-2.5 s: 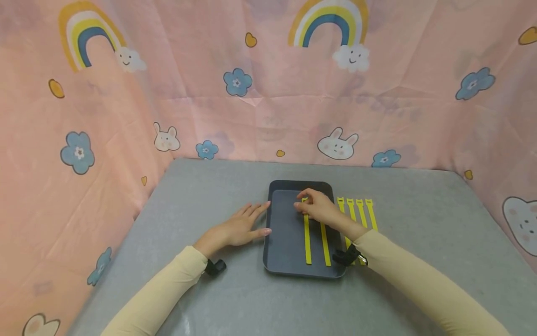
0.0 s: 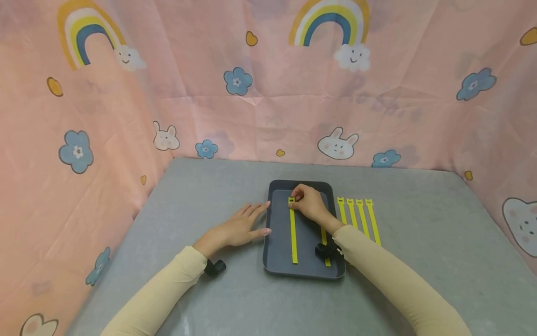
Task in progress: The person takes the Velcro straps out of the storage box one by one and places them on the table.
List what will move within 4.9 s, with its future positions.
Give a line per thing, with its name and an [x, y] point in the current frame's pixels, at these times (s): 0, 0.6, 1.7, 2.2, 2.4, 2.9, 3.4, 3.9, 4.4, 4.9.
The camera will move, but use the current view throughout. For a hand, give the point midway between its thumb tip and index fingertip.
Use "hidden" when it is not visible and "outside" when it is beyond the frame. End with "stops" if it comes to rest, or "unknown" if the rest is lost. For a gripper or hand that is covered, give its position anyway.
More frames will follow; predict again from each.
yellow Velcro strap: [294, 231] [290, 231] [296, 211] [313, 197] [326, 192] [362, 187] [381, 187] [398, 194] [402, 222] [394, 231]
right hand: [298, 201] [297, 200] [306, 179] [330, 164] [346, 157] [383, 152] [404, 150] [416, 158] [410, 184] [397, 192]

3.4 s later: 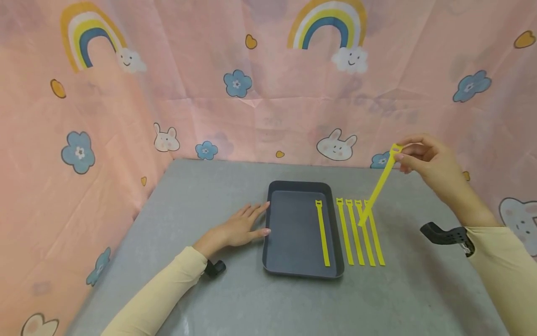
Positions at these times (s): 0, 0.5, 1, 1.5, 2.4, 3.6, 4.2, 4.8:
yellow Velcro strap: [378, 187] [395, 193] [400, 222] [392, 231] [383, 232] stops
right hand: [401, 151] [413, 158] [408, 184] [395, 193] [383, 196] [381, 200] [381, 201] [383, 195]

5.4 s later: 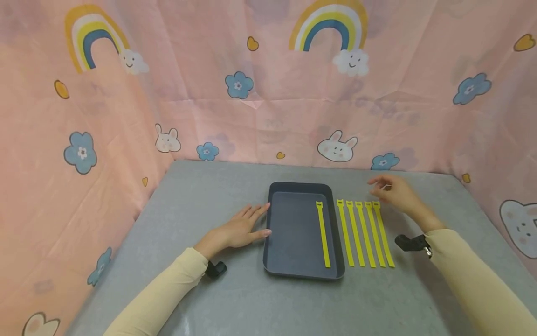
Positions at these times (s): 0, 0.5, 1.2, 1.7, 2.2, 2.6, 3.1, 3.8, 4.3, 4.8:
yellow Velcro strap: [323, 234] [323, 234] [323, 234] [323, 235] [310, 231] [296, 232] stops
right hand: [374, 186] [351, 190] [324, 205] [313, 214] [302, 214] [292, 216] [303, 194] [304, 196] [303, 201] [303, 203]

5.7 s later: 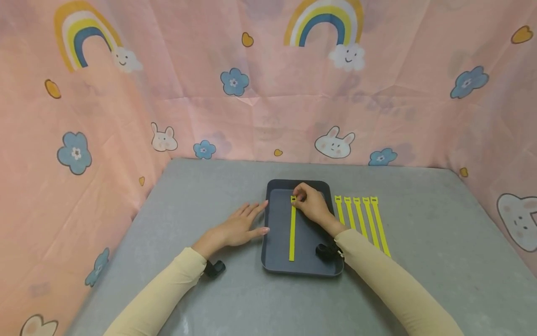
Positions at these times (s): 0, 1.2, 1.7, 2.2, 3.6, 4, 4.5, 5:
yellow Velcro strap: [293, 228] [294, 218] [307, 194] [353, 185] [397, 227] [393, 228] [391, 229] hidden
right hand: [300, 199] [301, 184] [320, 167] [369, 152] [403, 190] [397, 193] [390, 194] unknown

